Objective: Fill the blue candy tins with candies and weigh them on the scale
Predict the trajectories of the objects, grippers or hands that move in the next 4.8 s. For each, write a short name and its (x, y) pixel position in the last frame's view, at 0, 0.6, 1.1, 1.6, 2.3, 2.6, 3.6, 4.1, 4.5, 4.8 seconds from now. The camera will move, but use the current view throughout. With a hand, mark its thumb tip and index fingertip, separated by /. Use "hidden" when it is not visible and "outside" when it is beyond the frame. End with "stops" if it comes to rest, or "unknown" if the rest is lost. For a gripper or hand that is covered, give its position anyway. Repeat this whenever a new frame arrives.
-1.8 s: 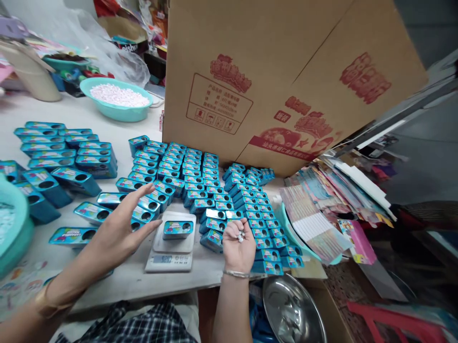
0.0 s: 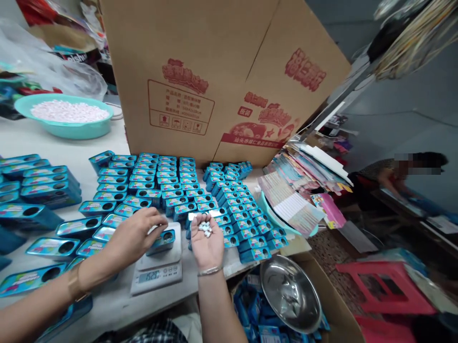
blue candy tin: (162, 241) (117, 194) (87, 159) (88, 178) (93, 172) stops
blue candy tin: (73, 312) (73, 312) (73, 312) (73, 312) (45, 341) (145, 249) (147, 235) (163, 233) (163, 232) (149, 237)
handful of pale blue candies: (205, 229) (215, 229) (219, 230) (222, 232) (200, 234) (211, 237) (194, 224) (177, 218) (176, 216) (201, 214)
left hand: (168, 226)/(168, 228) (122, 203)/(124, 187) (95, 158)/(87, 151) (103, 163)/(97, 158) outside/(58, 317) (143, 254)/(149, 239) (90, 274)/(84, 242) (168, 238)/(170, 222) (167, 238)/(169, 226) (137, 237)/(130, 212)

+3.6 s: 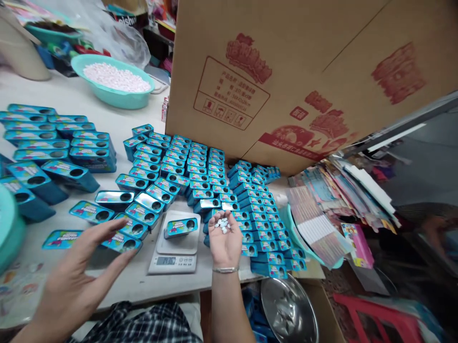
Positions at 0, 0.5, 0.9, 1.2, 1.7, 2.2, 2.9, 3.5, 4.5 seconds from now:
blue candy tin: (180, 228) (189, 224) (189, 224) (181, 230) (181, 230) (186, 226) (181, 234) stops
handful of pale blue candies: (223, 225) (208, 216) (208, 213) (232, 217) (225, 219) (201, 220) (238, 228) hidden hidden
left hand: (126, 253)/(125, 221) (193, 231)/(196, 215) (192, 230)/(195, 218) (172, 229)/(168, 199) (147, 240)/(146, 214) (190, 232)/(193, 215) (148, 230)/(143, 200) (183, 239)/(182, 214) (169, 232)/(167, 204)
right hand: (229, 213)/(228, 213) (221, 204)/(217, 205) (218, 204)/(214, 205) (236, 207)/(236, 209) (232, 211)/(231, 212) (217, 210)/(212, 208) (250, 219)/(251, 220) (218, 210)/(213, 209) (262, 226)/(260, 224)

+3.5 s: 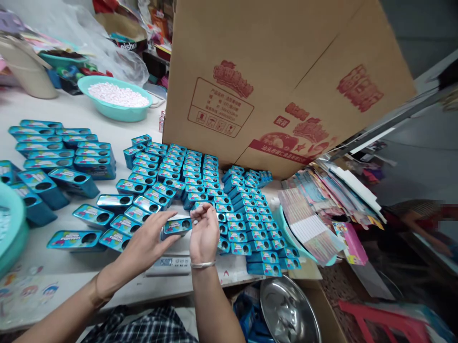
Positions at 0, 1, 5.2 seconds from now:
left hand: (179, 235)/(178, 214) (166, 227)/(164, 203) (179, 230)/(195, 210)
right hand: (210, 207)/(206, 207) (251, 221)/(249, 219) unknown

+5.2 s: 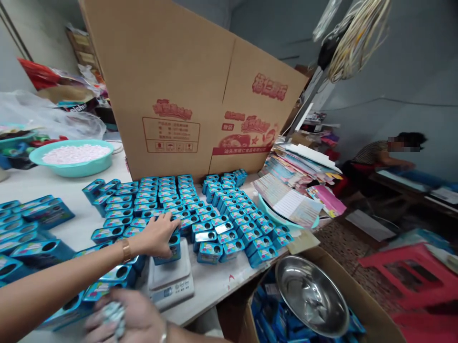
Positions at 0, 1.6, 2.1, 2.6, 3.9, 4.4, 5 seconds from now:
blue candy tin: (167, 248) (172, 259) (166, 251) (166, 251) (166, 251) (166, 251) (166, 247)
blue candy tin: hidden (165, 229) (165, 229) (165, 229) hidden hidden outside
handful of pale blue candies: hidden (215, 239) (216, 237) (211, 234) (202, 230) (200, 231) (193, 234)
left hand: (166, 254)/(178, 229) (166, 270)/(182, 254) unknown

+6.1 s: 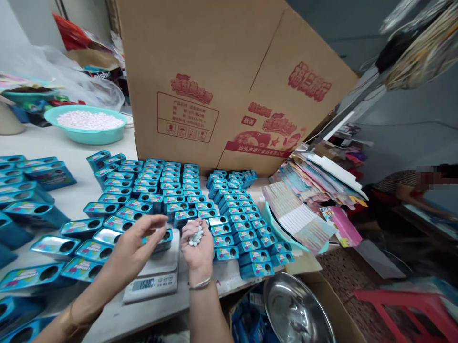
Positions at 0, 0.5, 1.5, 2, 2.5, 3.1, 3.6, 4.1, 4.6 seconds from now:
blue candy tin: (159, 240) (156, 233) (169, 229) (157, 237) (154, 242) (154, 242) (154, 242) (160, 238) (175, 224)
handful of pale blue candies: (196, 235) (200, 235) (187, 238) (202, 240) (211, 237) (213, 234) (207, 232) (198, 236) (192, 234)
left hand: (167, 234)/(169, 222) (163, 240)/(156, 225) (162, 235)/(176, 222) (161, 241)/(157, 228) (86, 236)/(58, 201) (121, 241)/(128, 208) (147, 245)/(159, 218) (151, 243)/(162, 231) (163, 227)/(178, 218)
right hand: (202, 219)/(202, 224) (210, 224)/(207, 225) (197, 223)/(193, 223) (207, 225)/(207, 226) (214, 222)/(215, 226) (215, 218)/(217, 223) (208, 217)/(210, 222) (207, 223)/(206, 223) (199, 221)/(199, 222)

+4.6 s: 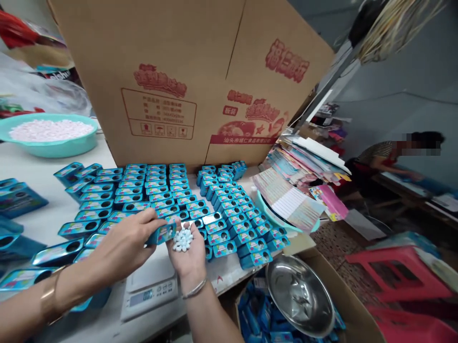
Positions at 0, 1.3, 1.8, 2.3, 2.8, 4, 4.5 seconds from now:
blue candy tin: (162, 233) (144, 238) (153, 239) (144, 235) (146, 256) (153, 255) outside
handful of pale blue candies: (183, 239) (183, 242) (177, 244) (180, 243) (205, 238) (204, 240) (217, 239)
left hand: (148, 240)/(165, 226) (144, 243)/(149, 228) (140, 244)/(159, 228) (143, 242)/(151, 225) (142, 265)/(147, 239) (143, 264)/(154, 248) outside/(2, 180)
right hand: (190, 224)/(189, 226) (192, 226)/(189, 228) (184, 226)/(182, 228) (190, 226)/(187, 228) (208, 223)/(210, 225) (202, 226)/(209, 228) (213, 227)/(221, 226)

